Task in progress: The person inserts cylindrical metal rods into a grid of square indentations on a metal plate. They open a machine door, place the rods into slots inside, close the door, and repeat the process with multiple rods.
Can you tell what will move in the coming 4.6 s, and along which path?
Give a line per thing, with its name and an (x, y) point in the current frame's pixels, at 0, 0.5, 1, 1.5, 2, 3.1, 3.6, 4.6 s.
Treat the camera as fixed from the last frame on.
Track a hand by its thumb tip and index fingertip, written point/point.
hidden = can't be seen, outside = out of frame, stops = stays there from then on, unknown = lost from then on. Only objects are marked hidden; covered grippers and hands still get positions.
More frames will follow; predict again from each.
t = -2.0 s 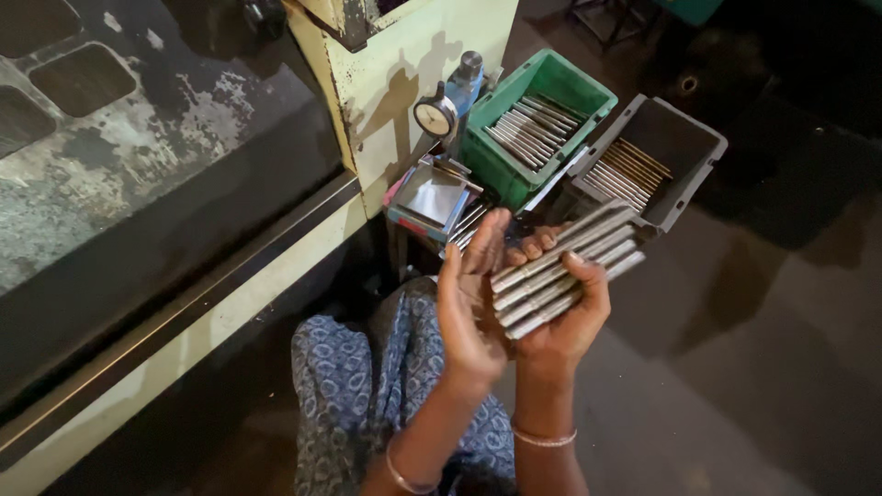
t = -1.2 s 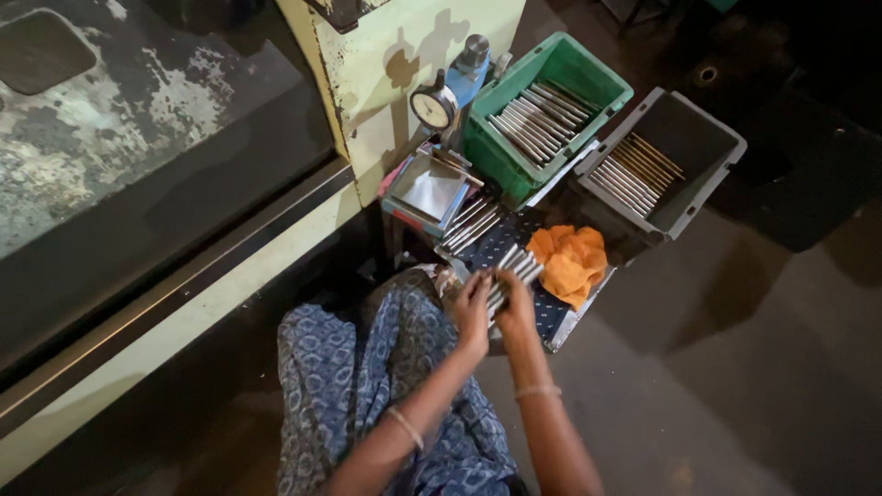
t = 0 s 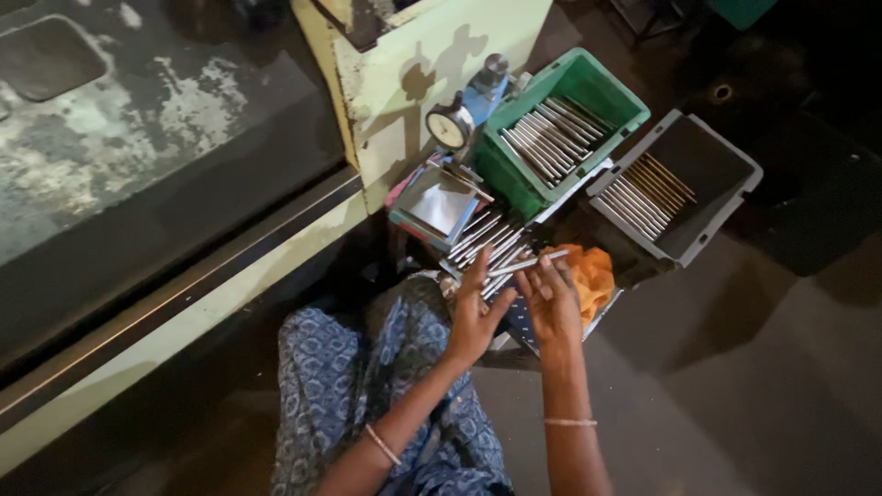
steel rod: (528, 263) (443, 301) (242, 321) (37, 17) outside outside outside outside
left hand: (510, 291)/(486, 249) (417, 309)/(418, 265) (20, 310)/(149, 237) outside unknown
right hand: (547, 263)/(547, 257) (490, 282)/(450, 287) (241, 294)/(174, 291) outside outside outside outside outside

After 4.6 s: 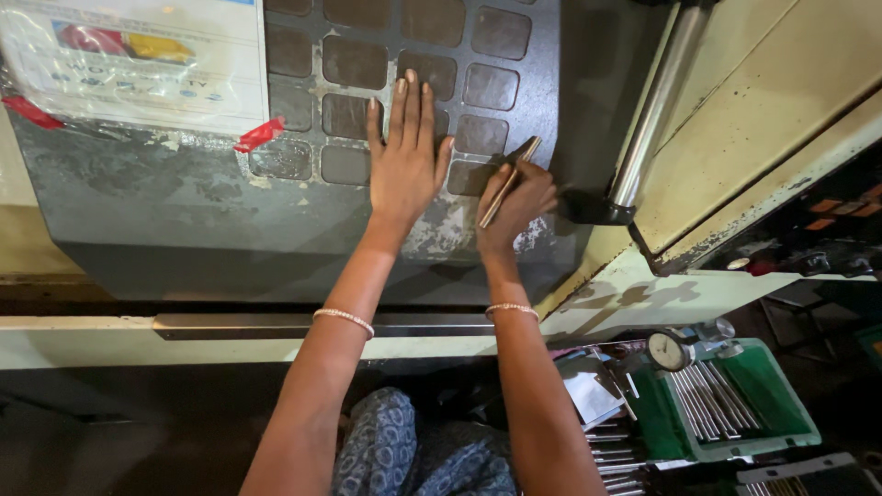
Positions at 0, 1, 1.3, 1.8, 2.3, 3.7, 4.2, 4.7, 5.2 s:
right hand: (504, 164)/(520, 164) (496, 161)/(511, 150) (493, 161)/(505, 139) stops

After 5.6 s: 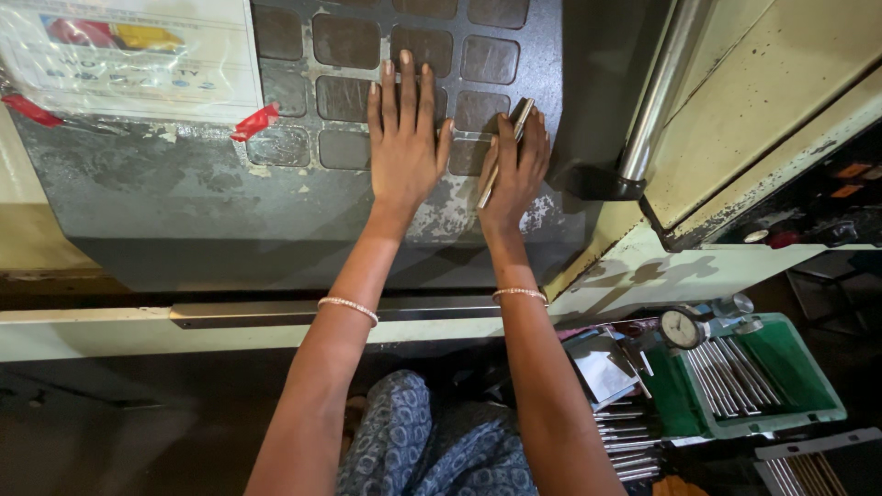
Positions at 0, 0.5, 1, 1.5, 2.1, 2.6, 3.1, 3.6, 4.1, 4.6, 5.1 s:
steel rod: (506, 154) (506, 154) (506, 153) (507, 154) (506, 154) (508, 156) (506, 157) (506, 157) (490, 170) stops
right hand: (494, 138)/(505, 114) (494, 139)/(505, 115) (496, 140)/(505, 116) (498, 138)/(505, 116) (497, 139)/(507, 114) (498, 141)/(507, 118) (495, 143)/(504, 121) (494, 142)/(506, 119) (472, 156)/(498, 137) (479, 150)/(497, 136) (481, 153)/(492, 139)

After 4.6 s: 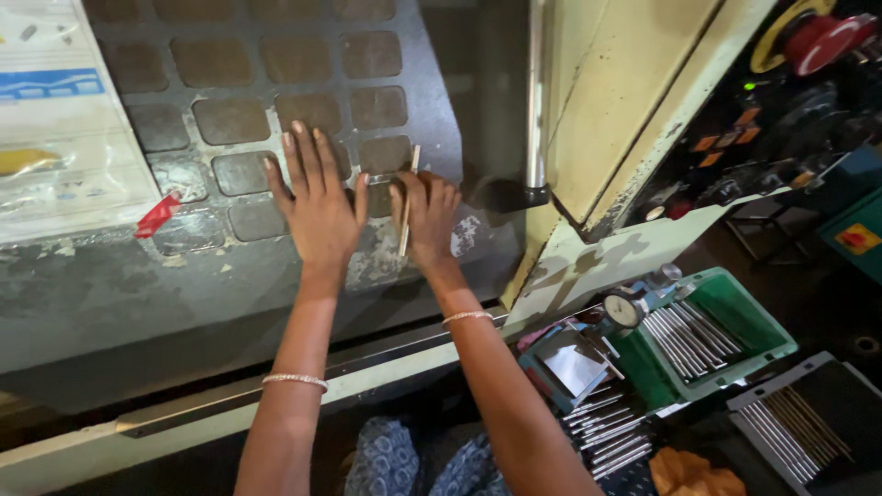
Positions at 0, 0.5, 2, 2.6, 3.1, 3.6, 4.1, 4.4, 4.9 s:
steel rod: (409, 200) (408, 203) (453, 194) (410, 203) (440, 191) (446, 190) (441, 202) (471, 264) (560, 335)
left hand: (365, 173)/(314, 133) (363, 172)/(314, 132) (362, 171)/(313, 131) (360, 173)/(311, 132) (361, 173)/(311, 132) (361, 172)/(310, 132) (356, 171)/(308, 131) (337, 173)/(308, 128) (560, 103)/(520, 93)
right hand: (392, 188)/(404, 171) (395, 190)/(401, 175) (446, 174)/(464, 165) (398, 188)/(408, 172) (430, 178)/(446, 165) (435, 174)/(451, 162) (438, 181)/(450, 176) (468, 240)/(471, 234) (564, 307)/(551, 306)

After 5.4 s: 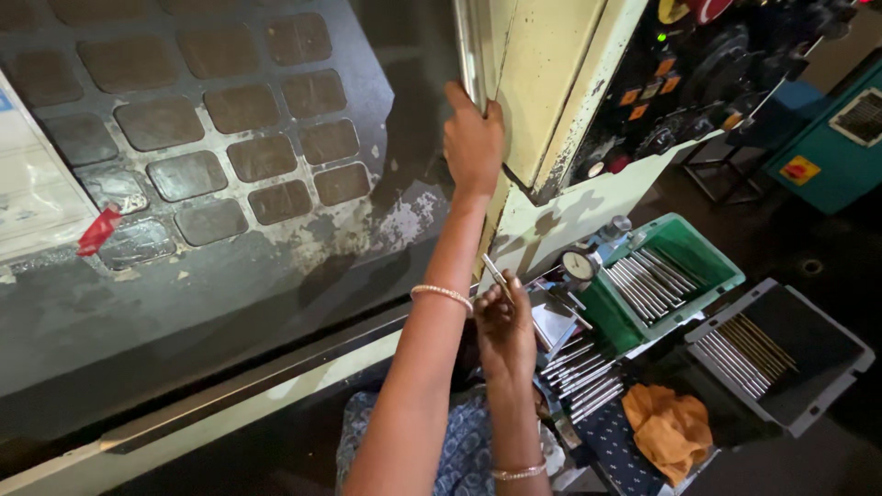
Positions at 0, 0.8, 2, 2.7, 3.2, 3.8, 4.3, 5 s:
steel rod: (504, 285) (500, 306) (512, 314) (518, 317) (518, 320) (523, 328) (547, 341) (467, 315)
grey sliding machine door with grid window: (214, 218) (214, 218) (214, 218) (214, 218) (214, 218) (214, 218) (214, 218) (20, 275)
left hand: (490, 103)/(458, 85) (491, 101)/(468, 92) (491, 103)/(465, 92) (490, 104)/(464, 92) (490, 105)/(461, 92) (488, 105)/(454, 82) (480, 106)/(450, 80) (270, 163)/(229, 133)
right hand: (517, 281)/(506, 275) (506, 291)/(495, 286) (515, 295)/(503, 290) (520, 297)/(508, 292) (522, 299)/(508, 295) (523, 308)/(507, 300) (570, 323)/(531, 307) (469, 298)/(446, 290)

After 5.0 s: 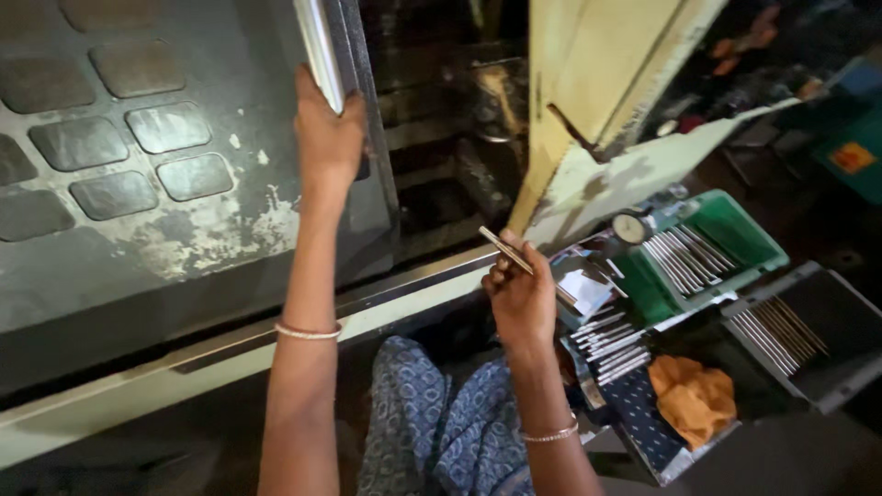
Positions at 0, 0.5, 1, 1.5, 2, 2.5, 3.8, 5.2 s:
steel rod: (526, 265) (400, 225) (268, 149) (207, 98) (228, 100) hidden (192, 93) (206, 120)
steel rod: hidden hidden (208, 106) (206, 105) (233, 101) (228, 108) (243, 102) (384, 264)
grey sliding machine door with grid window: (117, 193) outside outside outside outside outside outside outside
left hand: (353, 99)/(314, 66) (145, 84)/(59, 47) outside outside outside outside outside (111, 130)/(87, 122)
right hand: (531, 248)/(507, 240) (431, 208)/(406, 206) (291, 113)/(257, 136) (202, 87)/(192, 101) (245, 63)/(230, 98) (198, 87)/(203, 108) (219, 97)/(227, 96) (366, 236)/(367, 236)

